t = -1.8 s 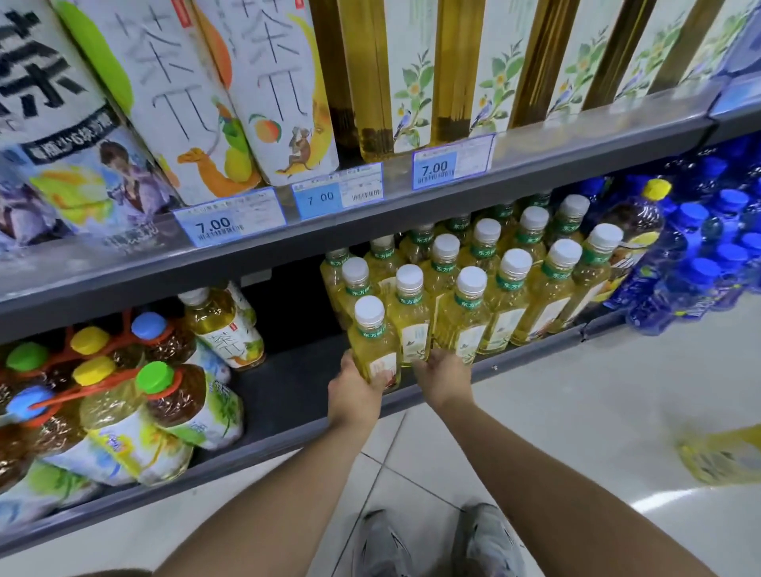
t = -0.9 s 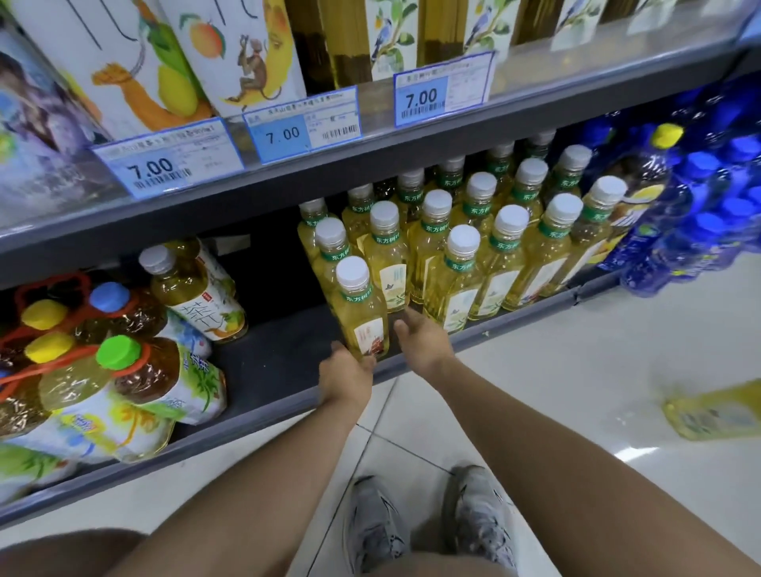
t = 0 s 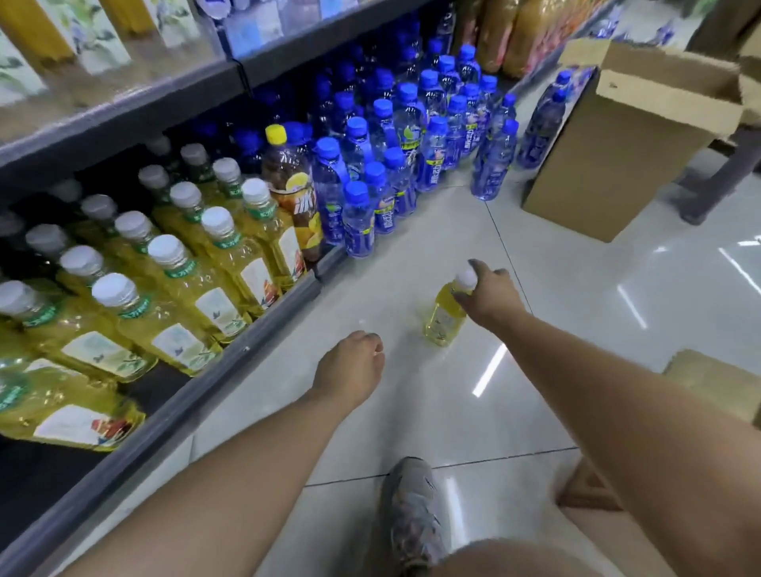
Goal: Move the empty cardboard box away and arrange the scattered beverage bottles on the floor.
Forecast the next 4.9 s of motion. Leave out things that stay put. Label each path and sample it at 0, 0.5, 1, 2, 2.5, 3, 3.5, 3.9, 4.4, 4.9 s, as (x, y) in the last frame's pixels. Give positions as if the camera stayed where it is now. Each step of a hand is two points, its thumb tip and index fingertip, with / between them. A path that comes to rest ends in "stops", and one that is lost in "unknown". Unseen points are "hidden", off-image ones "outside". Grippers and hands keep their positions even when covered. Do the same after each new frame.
square yellow tea bottle with green collar: (449, 309) (413, 324) (179, 372) (110, 371) (95, 376) stops
left hand: (376, 346)/(377, 349) (317, 358)/(319, 354) (84, 441)/(87, 424) (35, 456)/(40, 431) outside unknown
right hand: (457, 291)/(472, 262) (408, 313)/(404, 297) (154, 375)/(138, 352) (84, 342)/(37, 331) outside unknown

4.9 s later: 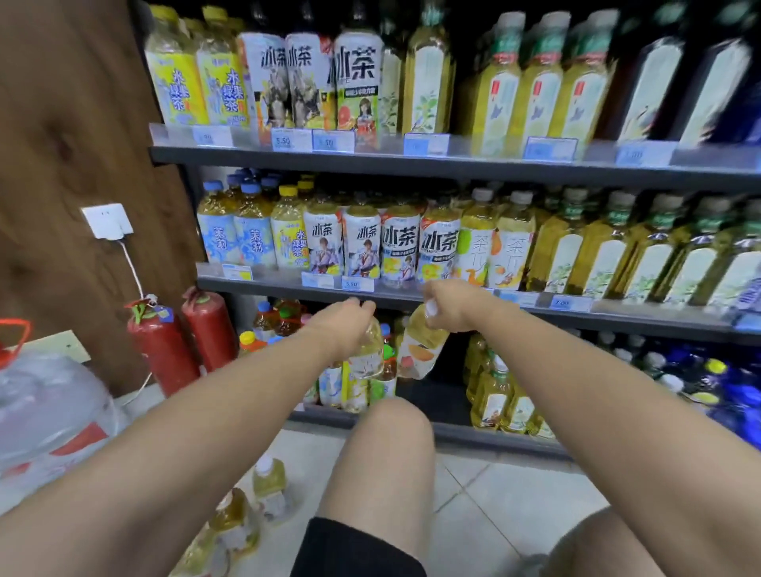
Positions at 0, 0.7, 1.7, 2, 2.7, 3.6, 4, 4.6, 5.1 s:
pale tea bottle with white fruit label: (366, 351) (432, 373) (423, 371) (425, 369) (429, 363) (431, 349) (430, 339) stops
yellow tea bottle with white peach label: (421, 341) (458, 380) (449, 378) (453, 375) (457, 367) (458, 354) (457, 348) stops
left hand: (366, 332)/(364, 312) (423, 359)/(428, 351) (432, 387)/(410, 369) (434, 383)/(411, 363) (428, 385)/(417, 373) (436, 373)/(436, 372) (431, 362)/(436, 365) (431, 361)/(426, 361) (409, 381)/(417, 387)
right hand: (430, 319)/(429, 301) (475, 376)/(462, 361) (439, 393)/(457, 376) (438, 381)/(463, 373) (439, 383)/(463, 377) (455, 382)/(450, 382) (454, 372)/(450, 373) (449, 364)/(445, 364) (418, 383)/(413, 387)

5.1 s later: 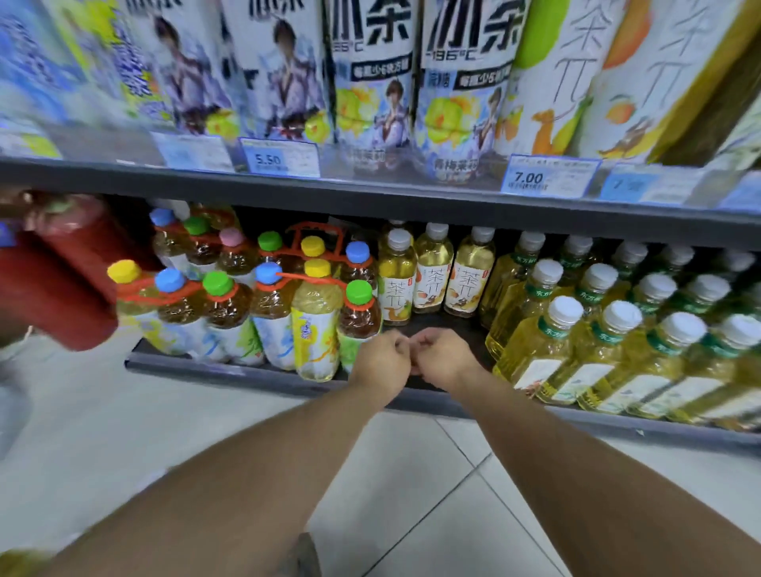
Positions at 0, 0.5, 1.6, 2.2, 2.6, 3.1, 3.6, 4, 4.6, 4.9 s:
amber tea bottle with white and green label: hidden outside outside (25, 536) (417, 413) (435, 335) (442, 329) (434, 326) (434, 287) (433, 280)
pale tea bottle with white and pink label: hidden outside outside (163, 576) (536, 441) (487, 340) (481, 331) (480, 331) (477, 292) (476, 289)
left hand: (398, 344)/(411, 353) outside outside (39, 423)/(109, 346) (411, 369)/(413, 333) (456, 290)/(438, 270) (452, 297)/(435, 275) (439, 355)/(434, 366) (432, 316)/(437, 331) (432, 306)/(436, 326)
right hand: (413, 346)/(404, 353) (19, 477)/(35, 482) outside (267, 385)/(272, 389) (554, 416)/(539, 384) (507, 317)/(496, 296) (487, 315)/(508, 284) (473, 363)/(474, 366) (466, 321)/(460, 329) (469, 318)/(461, 328)

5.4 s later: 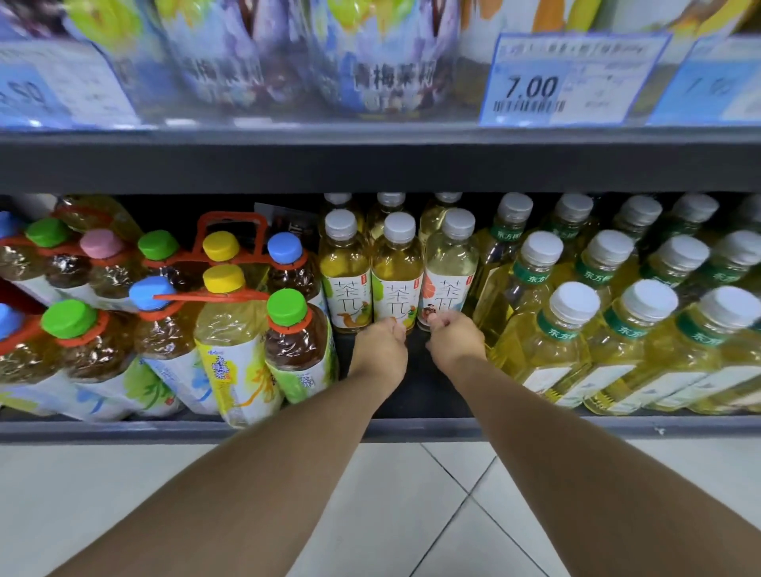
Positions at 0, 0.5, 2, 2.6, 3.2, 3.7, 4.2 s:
amber tea bottle with white and green label: (396, 271) (397, 252) stops
pale tea bottle with white and pink label: (448, 269) (450, 250) stops
amber tea bottle with white and green label: hidden hidden outside (302, 459) (398, 337) (403, 323) (404, 295)
pale tea bottle with white and pink label: hidden hidden outside (443, 443) (448, 339) (450, 320) (457, 287)
left hand: (395, 322)/(397, 336) (106, 557)/(141, 543) outside (289, 451)/(240, 430) (410, 303)/(390, 289) (410, 287)/(398, 263) (143, 480)/(156, 462)
right hand: (436, 315)/(435, 321) (182, 415)/(204, 469) outside (477, 453)/(467, 368) (476, 310)/(456, 292) (476, 293)/(462, 258) (289, 447)/(308, 416)

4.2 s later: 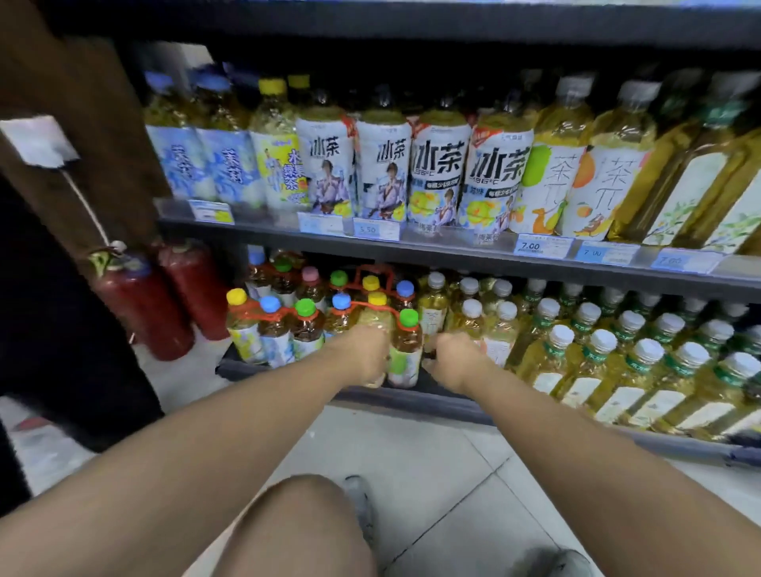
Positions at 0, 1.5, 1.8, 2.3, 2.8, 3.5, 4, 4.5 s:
pale tea bottle with white and pink label: hidden outside (180, 557) (423, 410) (473, 354) (470, 354) (460, 352) (459, 357)
yellow tea bottle with white peach label: hidden (165, 525) (282, 485) (490, 402) (508, 358) (498, 360) (489, 370) (490, 362)
left hand: (379, 360)/(376, 359) outside (174, 544)/(176, 517) (409, 389)/(405, 370) (461, 336)/(464, 328) (465, 350)/(471, 321) (405, 342)/(420, 320) (464, 342)/(467, 316)
right hand: (429, 359)/(432, 355) (177, 507)/(172, 493) (281, 463)/(282, 450) (490, 375)/(485, 355) (512, 342)/(500, 326) (500, 348)/(495, 332) (461, 325)/(468, 319) (498, 353)/(493, 325)

